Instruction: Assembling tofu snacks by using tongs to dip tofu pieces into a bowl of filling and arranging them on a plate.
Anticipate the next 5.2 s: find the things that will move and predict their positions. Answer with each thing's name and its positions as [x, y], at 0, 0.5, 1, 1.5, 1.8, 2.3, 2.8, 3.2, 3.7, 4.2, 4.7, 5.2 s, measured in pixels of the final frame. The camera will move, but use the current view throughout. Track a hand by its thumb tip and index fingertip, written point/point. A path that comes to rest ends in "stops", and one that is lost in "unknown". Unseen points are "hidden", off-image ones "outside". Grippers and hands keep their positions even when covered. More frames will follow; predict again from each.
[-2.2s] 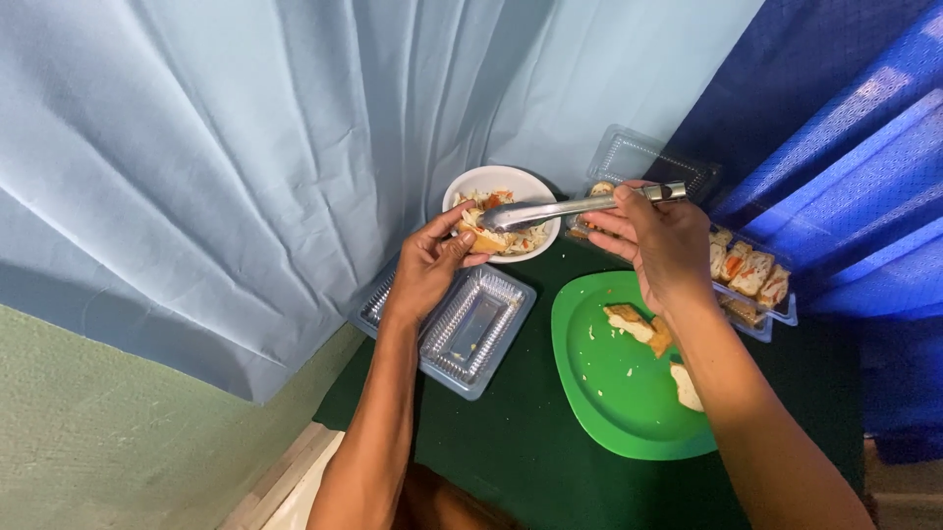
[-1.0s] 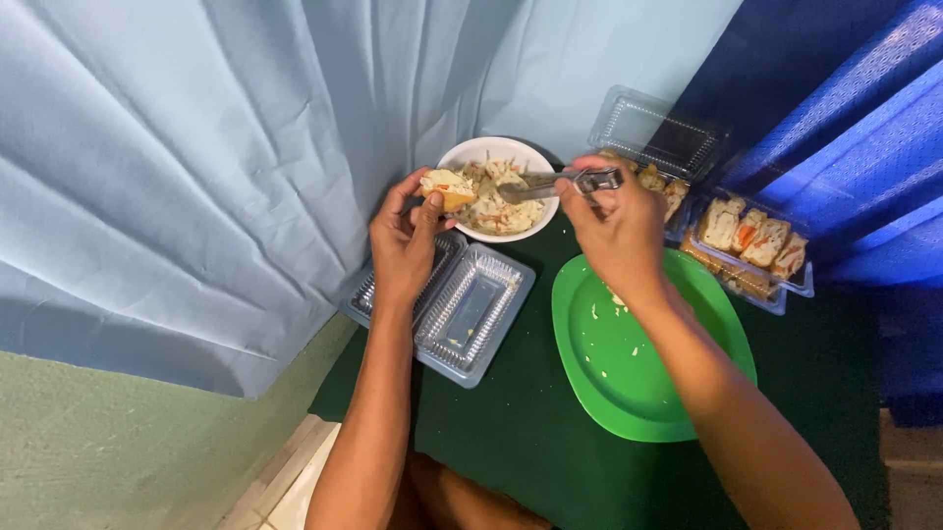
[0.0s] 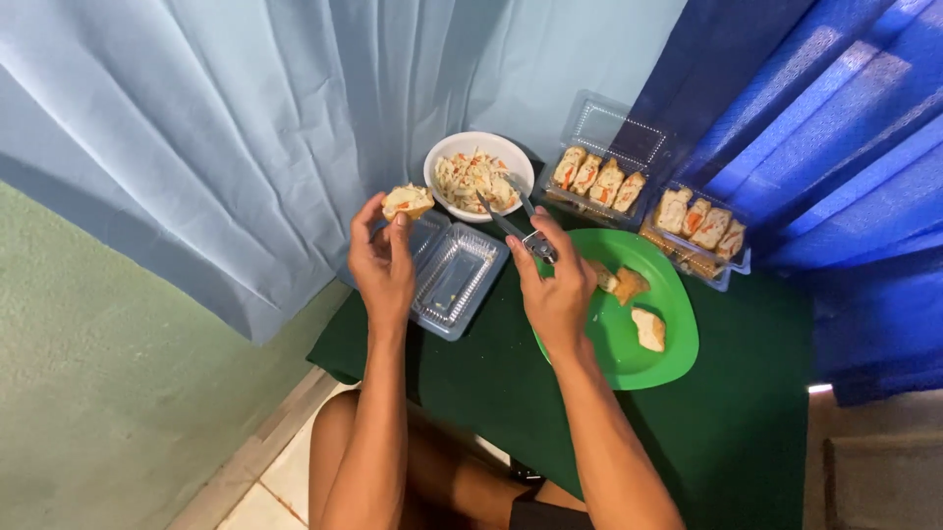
metal tongs: [520, 219] [520, 243] [516, 181] [494, 136] [541, 106] [511, 157] [523, 143] [537, 135] [517, 160] [502, 146] [551, 139] [555, 132]
stuffed fried tofu piece: [408, 203] [416, 215] [419, 179] [433, 158] [436, 158] [431, 163] stops
left hand: [399, 218]/[379, 195] [406, 228]/[389, 207] [413, 184]/[402, 165] [423, 166]/[415, 147] [429, 167]/[420, 147] [425, 173]/[416, 152] [422, 170]/[415, 150] [422, 170]/[415, 151] [420, 170]/[414, 153] [418, 168]/[411, 150] [426, 173]/[415, 157] [429, 175]/[416, 159]
right hand: [511, 238]/[532, 221] [506, 255]/[530, 234] [525, 186]/[549, 171] [503, 111]/[514, 105] [553, 93]/[560, 73] [530, 141]/[537, 134] [539, 122]/[552, 125] [547, 108]/[565, 116] [530, 137]/[538, 149] [511, 144]/[522, 131] [563, 137]/[566, 156] [563, 130]/[568, 148]

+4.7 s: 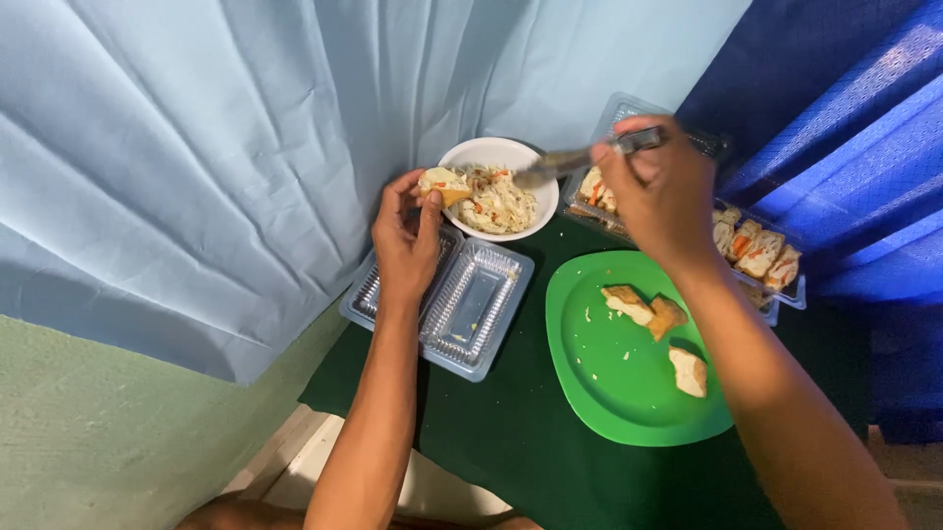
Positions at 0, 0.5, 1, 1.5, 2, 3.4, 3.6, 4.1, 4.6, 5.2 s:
metal tongs: [586, 156] [593, 148] [588, 147] [583, 155] [596, 158] [561, 165] [556, 165] [594, 159] [577, 176] [574, 162]
stuffed fried tofu piece: [445, 187] [446, 184] [445, 189] [444, 190] [444, 190] [458, 207] stops
left hand: [437, 193]/[423, 173] [439, 194]/[424, 175] [439, 198]/[422, 178] [439, 197]/[423, 178] [438, 198]/[425, 178] [446, 213]/[440, 186] [447, 214]/[442, 183] [437, 206]/[430, 183] stops
right hand: [601, 155]/[603, 176] [603, 147]/[606, 166] [609, 137]/[624, 127] [599, 145]/[621, 136] [610, 152]/[627, 140] [598, 147]/[613, 132] [589, 150]/[603, 134] [645, 141]/[653, 123] [606, 172]/[624, 143] [609, 155]/[626, 132]

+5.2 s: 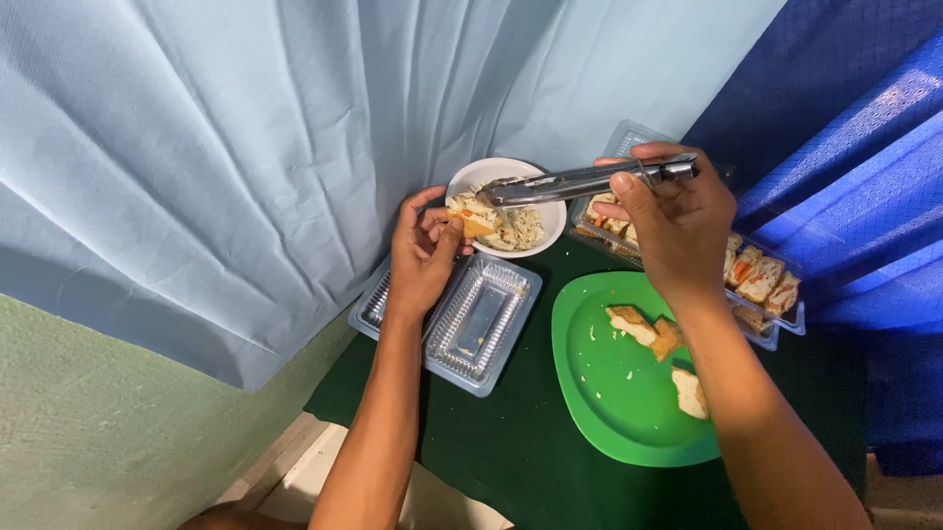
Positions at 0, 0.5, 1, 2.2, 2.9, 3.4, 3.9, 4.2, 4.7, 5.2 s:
metal tongs: [586, 180] [587, 176] [569, 188] [594, 179] [604, 178] [585, 181] [551, 201] [572, 184] [557, 198] [583, 210]
stuffed fried tofu piece: [471, 216] [471, 216] [473, 219] [473, 218] [458, 204] [462, 203] [461, 202] stops
left hand: [456, 220]/[440, 189] [456, 220]/[441, 185] [458, 221]/[451, 188] [461, 221]/[446, 186] [447, 214]/[426, 180] stops
right hand: [621, 175]/[637, 154] [623, 169]/[639, 147] [596, 182]/[616, 162] [626, 172]/[646, 152] [630, 168]/[653, 160] [611, 160]/[621, 153] [581, 181]/[589, 192] [578, 180]/[599, 164] [566, 198]/[589, 176] [598, 208]/[627, 202]

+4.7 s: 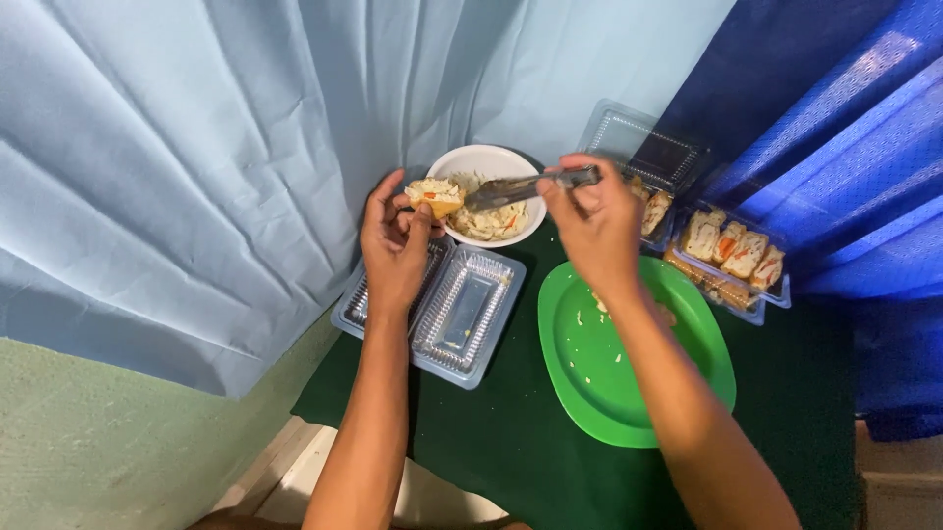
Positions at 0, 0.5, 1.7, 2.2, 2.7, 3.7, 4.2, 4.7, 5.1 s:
metal tongs: [532, 185] [558, 197] [564, 203] [539, 211] [554, 206] [553, 206] [554, 204] [551, 205] [540, 224]
stuffed fried tofu piece: [435, 196] [430, 198] [434, 200] [439, 203] [444, 202] [445, 204] [449, 204] [451, 207] [414, 221]
left hand: [423, 207]/[396, 173] [419, 209]/[397, 175] [422, 210]/[405, 178] [432, 214]/[417, 186] [435, 215]/[421, 185] [435, 216]/[424, 185] [436, 216]/[427, 185] [438, 217]/[429, 186] [403, 234]/[390, 203]
right hand: [541, 186]/[563, 161] [573, 194]/[602, 186] [603, 209]/[627, 206] [574, 218]/[608, 205] [601, 211]/[631, 205] [610, 211]/[637, 205] [596, 209]/[628, 205] [593, 219]/[625, 205] [577, 216]/[607, 203]

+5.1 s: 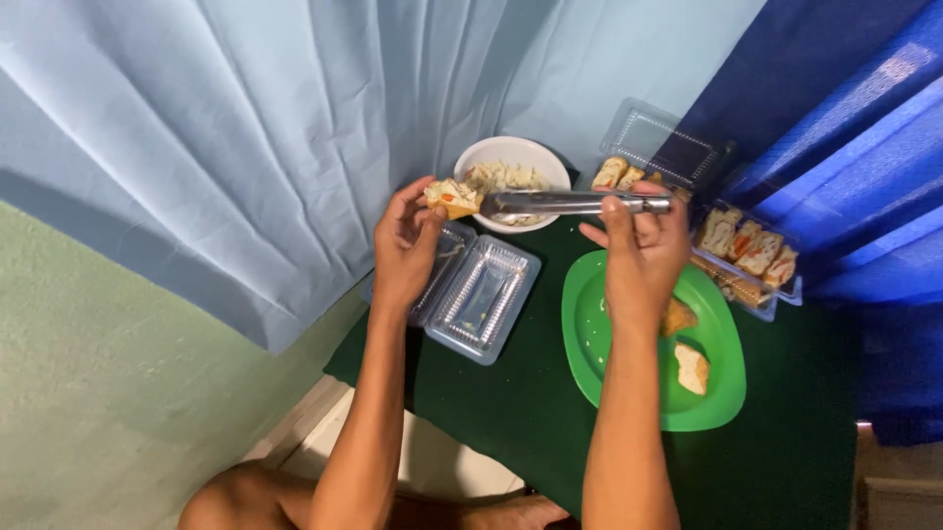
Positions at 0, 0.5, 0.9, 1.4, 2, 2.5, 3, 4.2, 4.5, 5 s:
metal tongs: [575, 203] [505, 227] [566, 202] [565, 207] [513, 220] [518, 219] [612, 198] [596, 204] stops
stuffed fried tofu piece: [452, 197] [405, 222] [422, 218] [425, 208] [408, 227] [409, 227] [465, 202] [505, 197] stops
left hand: [442, 209]/[430, 180] [398, 237]/[380, 206] [413, 233]/[398, 203] [417, 223]/[401, 193] [400, 241]/[384, 211] [401, 241]/[387, 212] [457, 216]/[447, 185] [495, 200]/[491, 164] stops
right hand: [612, 197]/[641, 186] [517, 224]/[536, 201] [607, 197]/[633, 185] [599, 200]/[631, 183] [524, 223]/[547, 201] [525, 218]/[547, 196] [681, 209]/[700, 208] [658, 210]/[661, 224] [653, 208]/[661, 222] [661, 211]/[662, 221]

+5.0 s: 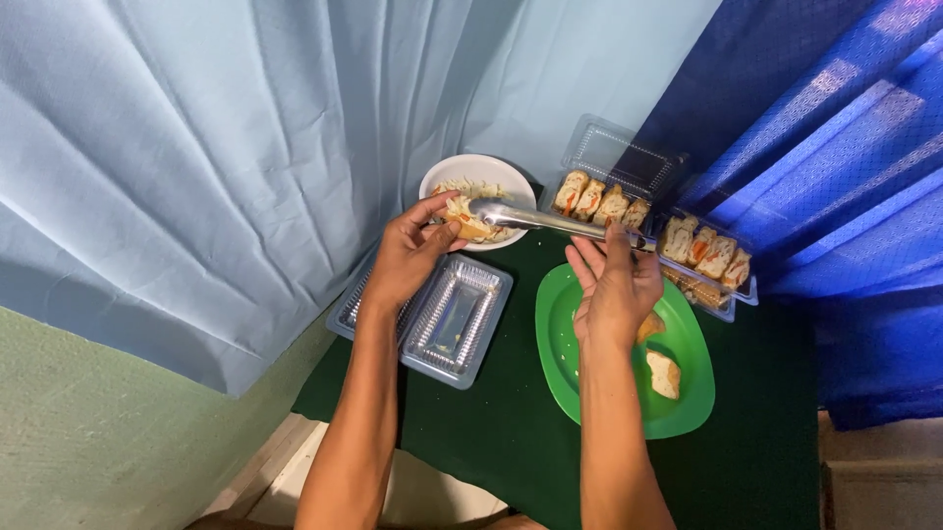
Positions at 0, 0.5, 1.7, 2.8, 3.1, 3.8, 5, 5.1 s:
metal tongs: [560, 225] [540, 222] [563, 217] [555, 226] [554, 227] [560, 227] [544, 199] [514, 196]
stuffed fried tofu piece: [467, 221] [468, 228] [472, 227] [466, 225] [464, 225] [458, 224] [432, 200] [430, 199]
left hand: [458, 225]/[455, 193] [467, 234]/[460, 207] [454, 230]/[455, 215] [455, 229]/[453, 200] [453, 231]/[451, 201] [450, 225]/[446, 198] [423, 210]/[410, 186] [420, 209]/[407, 183]
right hand: [620, 227]/[622, 236] [599, 221]/[602, 234] [621, 223]/[637, 219] [612, 226]/[622, 234] [609, 227]/[623, 228] [618, 226]/[634, 222] [563, 180]/[594, 174] [541, 179]/[563, 172]

